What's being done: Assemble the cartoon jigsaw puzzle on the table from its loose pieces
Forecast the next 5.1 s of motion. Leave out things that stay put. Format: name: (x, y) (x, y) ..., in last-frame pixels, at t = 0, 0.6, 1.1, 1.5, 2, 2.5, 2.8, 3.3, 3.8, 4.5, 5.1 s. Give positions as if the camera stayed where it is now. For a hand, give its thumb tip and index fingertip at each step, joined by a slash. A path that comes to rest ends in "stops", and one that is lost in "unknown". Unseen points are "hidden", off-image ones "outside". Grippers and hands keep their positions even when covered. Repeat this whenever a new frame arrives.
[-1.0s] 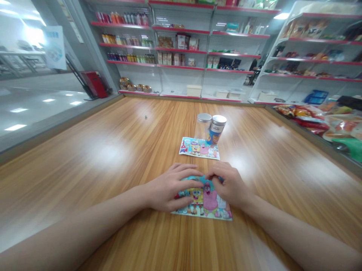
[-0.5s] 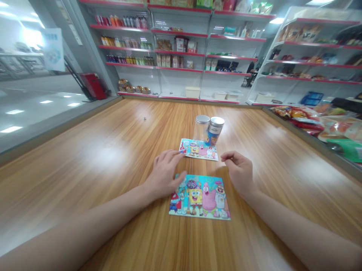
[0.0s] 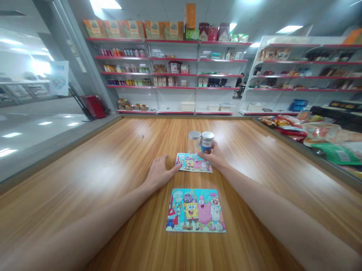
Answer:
curled cartoon picture sheet: (194, 163) (194, 163) (194, 163) (194, 163) (192, 166) (197, 174) stops
blue-labelled puzzle tube: (207, 145) (214, 144) (235, 146) stops
silver tube lid: (208, 135) (216, 135) (238, 137) stops
clear jar with silver lid: (195, 142) (190, 142) (173, 136) (165, 135) (157, 141) stops
left hand: (179, 166)/(170, 155) (196, 155)/(191, 148) (186, 145)/(181, 141) (174, 143)/(165, 140) (168, 142)/(153, 135) (191, 176)/(193, 167) (185, 176)/(189, 162) (176, 206)/(187, 178) (179, 198)/(185, 179) (179, 197)/(181, 182) (179, 198)/(180, 186)
right hand: (199, 155)/(206, 143) (207, 153)/(211, 147) (229, 153)/(237, 145) (214, 166)/(210, 154) (205, 174)/(202, 175) (206, 183)/(202, 174) (204, 186)/(200, 168) (213, 196)/(203, 172) (212, 192)/(203, 174) unknown

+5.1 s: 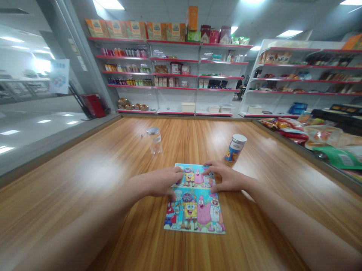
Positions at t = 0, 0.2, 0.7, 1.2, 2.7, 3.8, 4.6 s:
assembled cartoon jigsaw puzzle: (194, 209) (194, 209) (194, 210) (196, 209) (310, 211) (314, 208) (314, 208)
curled cartoon picture sheet: (194, 175) (194, 176) (194, 175) (194, 174) (289, 175) (286, 173) (286, 173)
blue-labelled puzzle tube: (235, 150) (235, 150) (235, 150) (235, 150) (235, 150) (231, 148) (186, 175)
silver tube lid: (239, 139) (239, 139) (239, 139) (239, 139) (239, 139) (235, 138) (199, 174)
left hand: (178, 200)/(179, 188) (178, 212)/(182, 189) (173, 215)/(191, 178) (179, 212)/(191, 176) (308, 197)/(283, 173) (202, 216)/(205, 196) (184, 182)/(186, 165)
right hand: (212, 194)/(203, 176) (211, 193)/(202, 176) (187, 199)/(193, 175) (186, 201)/(188, 177) (304, 222)/(287, 185) (220, 153)/(227, 148) (196, 183)/(194, 166)

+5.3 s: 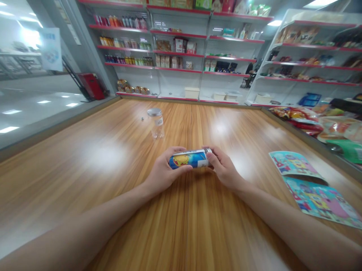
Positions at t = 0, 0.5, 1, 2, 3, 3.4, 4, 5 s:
blue-labelled puzzle tube: (189, 160) (194, 167) (195, 169) (198, 163) (182, 155) (180, 148) (189, 158) (192, 163)
silver tube lid: (209, 157) (213, 165) (216, 166) (217, 163) (215, 151) (216, 152) hidden (217, 151)
left hand: (192, 166)/(186, 152) (196, 175)/(189, 157) (190, 161)/(187, 168) (193, 168)/(188, 165) (173, 150)/(174, 157) (179, 157)/(167, 151) (188, 170)/(185, 152) (189, 174)/(190, 156)
right hand: (208, 153)/(202, 150) (211, 151)/(206, 162) (215, 153)/(211, 170) (215, 150)/(213, 165) (215, 152)/(214, 141) (212, 152)/(214, 154) (204, 159)/(206, 155) (201, 169)/(198, 167)

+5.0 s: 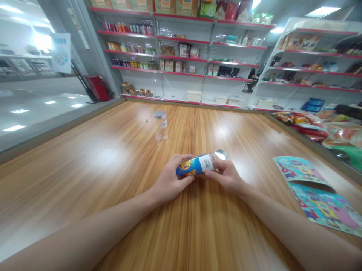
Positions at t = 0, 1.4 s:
left hand: (193, 176)/(193, 158) (181, 172)/(177, 148)
right hand: (205, 172)/(202, 170) (192, 186)/(197, 178)

